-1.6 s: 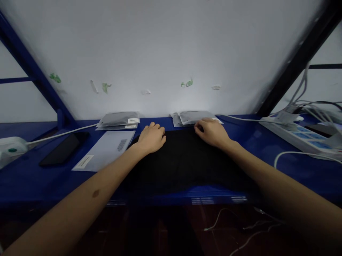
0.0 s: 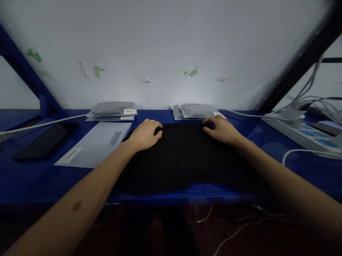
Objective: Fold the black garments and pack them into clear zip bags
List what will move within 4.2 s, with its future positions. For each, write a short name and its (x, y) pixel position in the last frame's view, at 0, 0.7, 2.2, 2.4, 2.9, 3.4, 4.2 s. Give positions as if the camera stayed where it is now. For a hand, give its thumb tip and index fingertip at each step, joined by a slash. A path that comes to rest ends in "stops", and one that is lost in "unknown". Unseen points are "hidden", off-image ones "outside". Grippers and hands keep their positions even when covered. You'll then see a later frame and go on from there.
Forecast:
black garment: (183, 155) (183, 156) (181, 158) (181, 153) (185, 162) (182, 162) (183, 155)
left hand: (161, 132)/(162, 128) (161, 132)/(162, 129) (155, 126)/(156, 125) (155, 122)/(156, 120) (162, 118)/(161, 126) (161, 134)/(158, 135) (160, 132)/(159, 133)
right hand: (204, 128)/(202, 124) (204, 127)/(202, 125) (206, 122)/(201, 122) (206, 120)/(204, 122) (209, 111)/(211, 124) (201, 133)/(202, 136) (204, 129)/(203, 131)

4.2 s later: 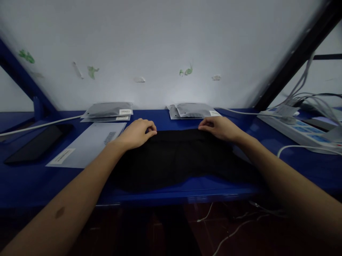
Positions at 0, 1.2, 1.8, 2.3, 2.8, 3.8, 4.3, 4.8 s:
black garment: (179, 155) (178, 156) (179, 156) (179, 155) (182, 156) (181, 156) (173, 146) (171, 147)
left hand: (155, 133)/(155, 134) (155, 135)/(155, 134) (155, 135)/(155, 135) (155, 129)/(155, 132) (148, 129)/(151, 128) (116, 145)/(119, 144) (129, 139)/(130, 140) (126, 140)/(130, 140)
right hand: (199, 128)/(199, 131) (199, 130)/(198, 130) (198, 130)/(198, 130) (199, 130)/(198, 130) (210, 127)/(204, 127) (243, 142)/(239, 141) (211, 133)/(207, 133) (210, 136)/(211, 136)

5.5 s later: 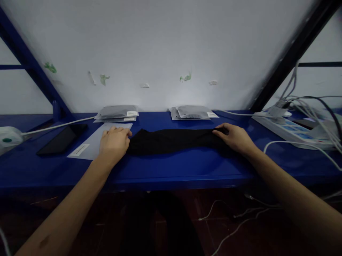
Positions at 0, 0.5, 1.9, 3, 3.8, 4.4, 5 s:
black garment: (173, 141) (178, 142) (162, 138) (183, 145) (189, 150) (172, 140) (166, 144)
clear zip bag with white label: (97, 141) (97, 141) (97, 141) (97, 141) (154, 126) (146, 124) (147, 123)
left hand: (127, 137)/(132, 138) (145, 134)/(149, 129) (194, 171)/(187, 163) (165, 147)/(165, 144) (153, 134)/(155, 135) (152, 135)/(154, 136) (153, 126)/(153, 129)
right hand: (213, 132)/(214, 131) (210, 133)/(210, 133) (160, 115)/(159, 115) (181, 132)/(179, 129) (185, 137)/(178, 134) (167, 124)/(161, 121) (162, 133)/(158, 135)

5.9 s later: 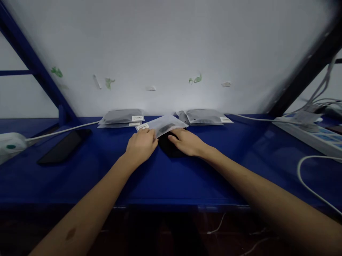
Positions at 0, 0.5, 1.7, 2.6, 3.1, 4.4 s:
black garment: (170, 144) (170, 142) (169, 137) (169, 135) (173, 134) hidden
clear zip bag with white label: (162, 125) (163, 126) (166, 126) (167, 130) (170, 132) (167, 125)
left hand: (156, 140)/(155, 140) (159, 140)/(158, 141) (151, 139)/(157, 138) (148, 139)/(153, 133) (159, 149)/(170, 139) (157, 127)/(160, 129)
right hand: (169, 137)/(167, 136) (171, 136)/(169, 139) (184, 134)/(177, 125) (187, 133)/(185, 133) (193, 127)/(189, 128) (177, 130)/(175, 130)

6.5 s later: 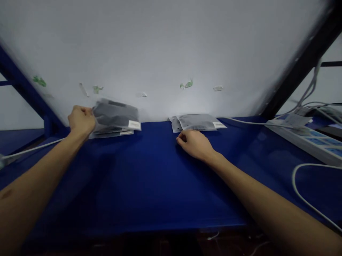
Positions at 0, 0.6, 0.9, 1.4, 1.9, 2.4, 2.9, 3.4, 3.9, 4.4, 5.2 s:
clear zip bag with white label: (116, 115) (120, 118) (112, 122) stops
clear zip bag with dark garment inside: (200, 121) (200, 121) (200, 121) (200, 121) (170, 130) (158, 148) (162, 167) (168, 169) (172, 165) (168, 166) (163, 163)
left hand: (95, 105)/(91, 117) (120, 113)/(120, 112) (163, 141)/(164, 142) (165, 144)/(166, 147) (162, 136)/(164, 139) (162, 140)/(161, 137) (179, 156)/(177, 153) (185, 155)/(180, 143) (180, 150)/(177, 143) (178, 147)/(175, 145) (174, 149)/(169, 143)
right hand: (179, 138)/(179, 142) (177, 139)/(178, 142) (182, 133)/(182, 137) (214, 130)/(222, 123) (185, 133)/(183, 130) (176, 132)/(177, 137) (183, 134)/(184, 139) (181, 136)/(185, 144) (179, 137)/(182, 143) (193, 177)/(200, 189) (185, 141)/(183, 140)

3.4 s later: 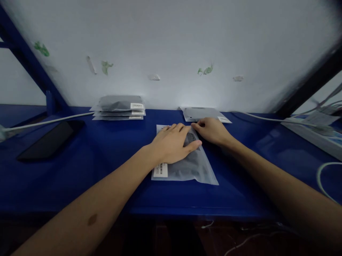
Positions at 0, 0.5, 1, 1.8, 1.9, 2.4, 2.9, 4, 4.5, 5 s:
clear zip bag with dark garment inside: (182, 155) (183, 152) (182, 152) (176, 149) (176, 148) (175, 147) (174, 147) (174, 148) (176, 148) (184, 150)
left hand: (200, 142)/(192, 131) (194, 137)/(189, 131) (192, 134)/(186, 134) (187, 136)/(180, 131) (187, 135)/(179, 132) (186, 134)/(179, 131) (186, 133)/(179, 132) (191, 142)/(181, 125) (193, 140)/(184, 127) (200, 140)/(191, 126)
right hand: (193, 124)/(196, 133) (190, 125)/(193, 132) (209, 164)/(214, 177) (196, 130)/(194, 129) (197, 129)/(194, 130) (196, 130)/(193, 130) (197, 131)/(193, 131) (197, 132)/(193, 131) (190, 131)/(188, 134) (187, 138)/(187, 136)

